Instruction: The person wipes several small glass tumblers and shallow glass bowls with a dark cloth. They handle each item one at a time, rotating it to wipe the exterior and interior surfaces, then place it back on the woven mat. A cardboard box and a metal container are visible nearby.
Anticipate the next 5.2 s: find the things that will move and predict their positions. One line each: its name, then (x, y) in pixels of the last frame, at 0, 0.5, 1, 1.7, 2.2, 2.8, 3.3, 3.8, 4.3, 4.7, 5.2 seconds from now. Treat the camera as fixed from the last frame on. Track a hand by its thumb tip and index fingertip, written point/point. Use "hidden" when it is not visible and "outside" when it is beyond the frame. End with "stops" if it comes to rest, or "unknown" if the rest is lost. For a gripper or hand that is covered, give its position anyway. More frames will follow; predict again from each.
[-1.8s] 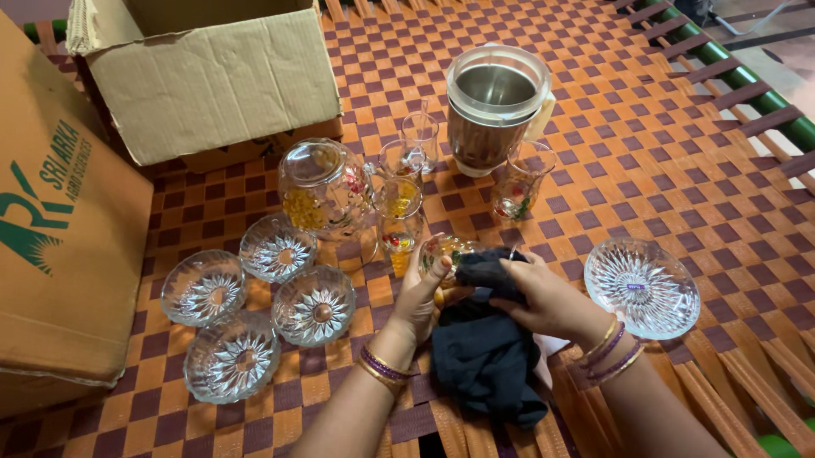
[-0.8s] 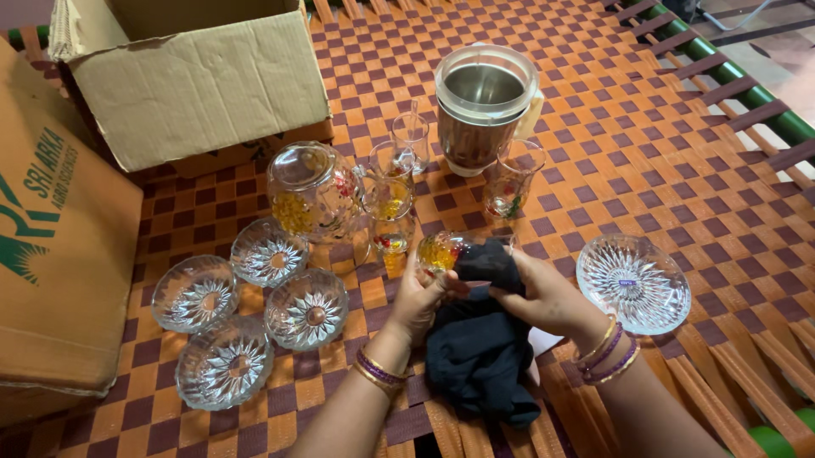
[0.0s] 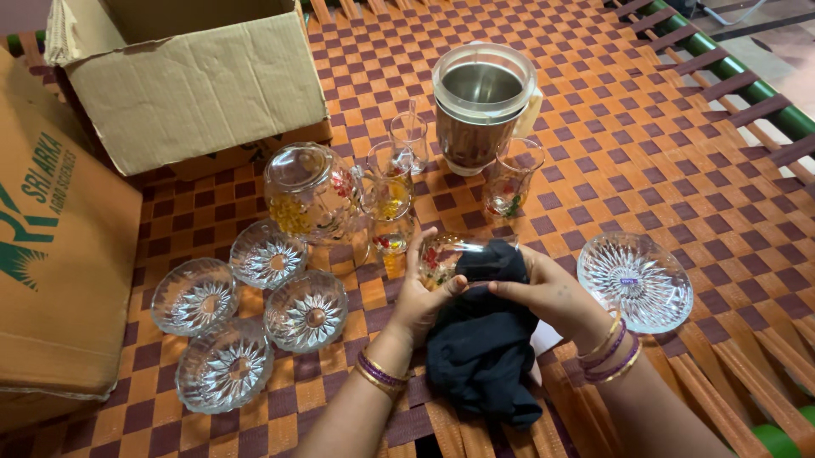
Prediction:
floral glass tumbler: (460, 262) (455, 266) (456, 262) (455, 264) (458, 267) (461, 264) (461, 267) (455, 266) (460, 265) (454, 266) (447, 250)
dark cloth: (481, 341) (478, 348) (480, 343) (478, 344) (480, 345) (481, 346) (481, 347) (482, 344) (484, 343) (483, 340) (503, 319)
left hand: (463, 279)/(435, 230) (440, 269)/(441, 246) (456, 280)/(427, 229) (443, 269)/(439, 242) (467, 294)/(437, 241) (450, 272)/(437, 245) (474, 294)/(431, 239) (458, 281)/(439, 250) (480, 293)/(428, 235) (465, 281)/(440, 240) (399, 253)/(428, 253)
right hand: (493, 288)/(479, 259) (487, 303)/(472, 269) (486, 285)/(475, 260) (486, 288)/(475, 261) (491, 288)/(478, 259) (493, 288)/(483, 258) (492, 283)/(481, 260) (491, 287)/(483, 261) (494, 278)/(480, 259) (493, 287)/(481, 260) (532, 247)/(533, 217)

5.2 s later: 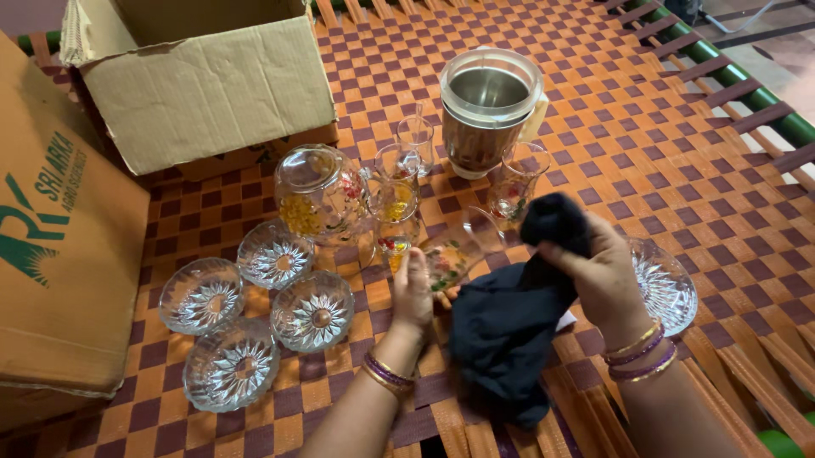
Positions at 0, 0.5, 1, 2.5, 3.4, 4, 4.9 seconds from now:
floral glass tumbler: (458, 251) (458, 241) (470, 270) (451, 190) stops
dark cloth: (512, 321) (488, 387) (500, 379) stops
shallow cut-glass plate with sticker: (653, 286) (653, 286) (653, 286) (653, 286) (654, 282) (623, 265) (586, 262)
shallow cut-glass plate: (653, 291) (653, 291) (653, 291) (653, 291) (651, 286) (616, 271) (583, 267)
left hand: (411, 253)/(438, 254) (425, 265)/(428, 236) (479, 297)/(445, 248) (471, 275)/(463, 257) (476, 277)/(469, 265) (479, 275)/(473, 265) (467, 267)/(469, 259)
right hand: (543, 249)/(544, 220) (476, 352)/(479, 319) (470, 304)/(484, 239) (477, 280)/(476, 261) (579, 257)/(585, 249) (550, 262)/(549, 248) (511, 276)/(509, 263)

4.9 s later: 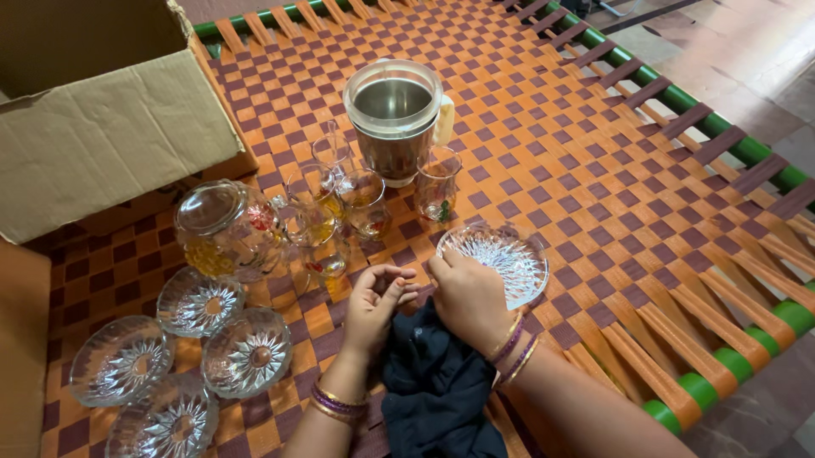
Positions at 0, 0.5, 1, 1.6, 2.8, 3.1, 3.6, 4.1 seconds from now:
dark cloth: (436, 385) (436, 385) (436, 385) (450, 435) (437, 339) (422, 361) (440, 369) (430, 390)
shallow cut-glass plate with sticker: (490, 265) (441, 270) (428, 287) (408, 289) (420, 297) (419, 292) (417, 302) (416, 300)
shallow cut-glass plate: (500, 265) (461, 259) stops
left hand: (399, 281)/(402, 272) (385, 272)/(411, 282) (398, 293)/(410, 288) (357, 290)/(383, 263) (385, 296)/(409, 283) (372, 296)/(410, 282) (371, 290)/(411, 286) (367, 299)/(414, 288)
right hand: (440, 284)/(435, 271) (406, 309)/(399, 300) (393, 352)/(392, 340) (448, 419)/(409, 402) (443, 295)/(439, 275) (414, 329)/(391, 303) (432, 321)/(429, 307) (415, 358)/(406, 341)

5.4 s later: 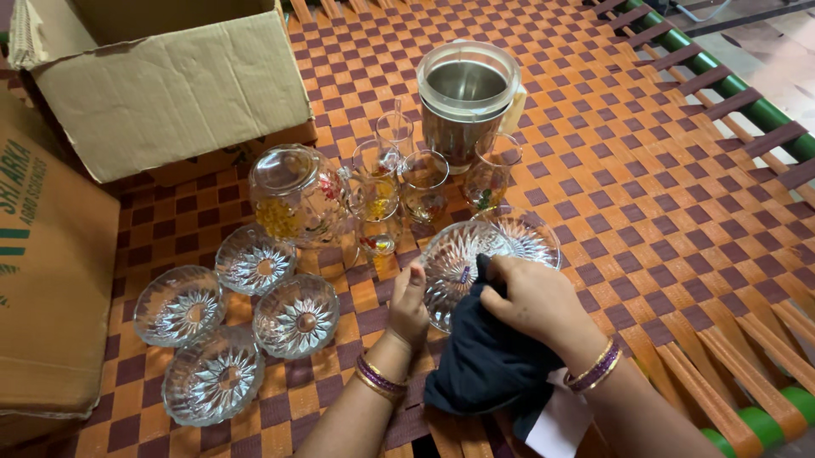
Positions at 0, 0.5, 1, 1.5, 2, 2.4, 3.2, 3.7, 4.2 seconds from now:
dark cloth: (490, 354) (481, 362) (482, 368) (480, 357) (489, 347) (492, 343) (492, 336) (483, 333) (485, 339)
shallow cut-glass plate with sticker: (466, 274) (459, 269) (462, 271) (475, 284) (472, 277) (456, 263) (463, 238) (407, 281) (442, 272)
left hand: (412, 263)/(448, 255) (403, 260)/(440, 257) (406, 263)/(445, 256) (425, 274)/(460, 265) (427, 273)/(458, 255) (411, 278)/(430, 266) (380, 243)/(434, 233) (321, 253)/(404, 209) (376, 253)/(451, 226)
right hand: (485, 291)/(491, 276) (464, 305)/(456, 277) (463, 319)/(455, 294) (455, 303)/(451, 261) (498, 251)/(505, 228) (500, 256)/(500, 238) (526, 256)/(540, 237) (466, 320)/(443, 305) (436, 372)/(408, 345)

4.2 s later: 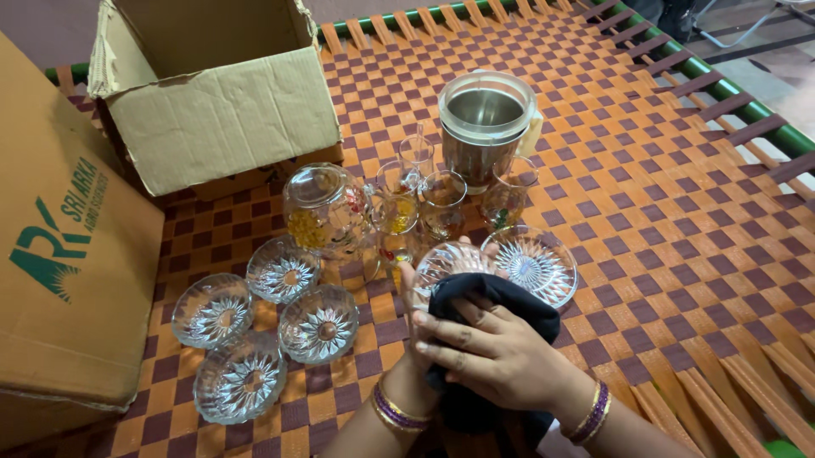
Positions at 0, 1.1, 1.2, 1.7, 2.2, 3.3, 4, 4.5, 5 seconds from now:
dark cloth: (494, 346) (512, 357) (511, 358) (488, 342) (512, 348) (500, 346) (499, 338) (508, 344) (515, 346)
shallow cut-glass plate with sticker: (456, 282) (472, 330) (462, 318) (433, 278) (467, 327) hidden (414, 291) (427, 298) (440, 305)
left hand: (394, 263)/(465, 239) (430, 274)/(510, 266) (412, 266)/(490, 249) (382, 267)/(440, 239) (431, 284)/(498, 269) (464, 303)/(491, 273) (354, 260)/(423, 215) (462, 306)/(491, 275) (387, 267)/(451, 230)
right hand: (447, 377)/(420, 348) (491, 290)/(488, 236) (484, 292)/(489, 236) (434, 378)/(419, 322) (482, 311)/(464, 259) (469, 334)/(445, 283) (445, 368)/(433, 311) (477, 346)/(453, 287) (476, 322)/(476, 255)

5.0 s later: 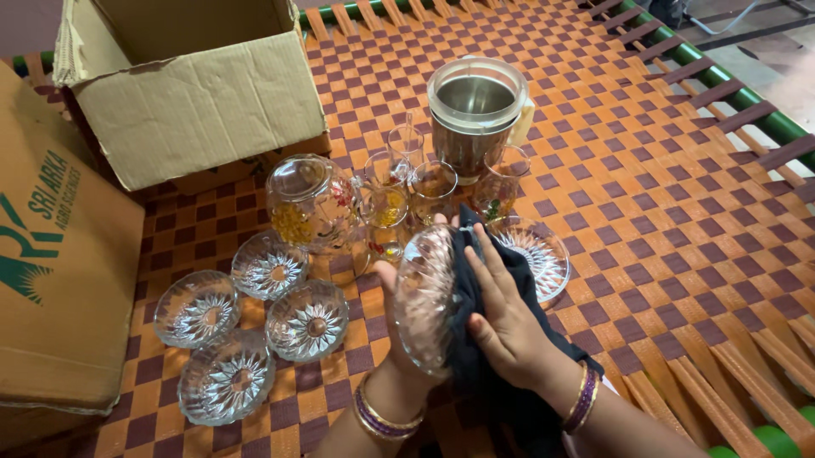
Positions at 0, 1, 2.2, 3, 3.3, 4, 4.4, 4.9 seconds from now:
dark cloth: (507, 341) (512, 339) (495, 341) (520, 344) (526, 346) (519, 344) (513, 333) (516, 333)
shallow cut-glass plate with sticker: (430, 300) (458, 324) (408, 287) (482, 272) (494, 273) (490, 272) (473, 250) (483, 252)
left hand: (375, 262)/(440, 222) (429, 282)/(496, 263) (339, 256)/(401, 209) (461, 262)/(481, 240) (451, 260)/(500, 237) (444, 265)/(493, 234) (429, 258)/(476, 240) (450, 260)/(488, 242)
right hand: (467, 318)/(467, 248) (476, 316)/(467, 251) (443, 356)/(417, 331) (539, 247)/(529, 236) (543, 239)/(529, 241) (519, 261)/(550, 215) (452, 320)/(467, 247) (456, 360)/(456, 264)

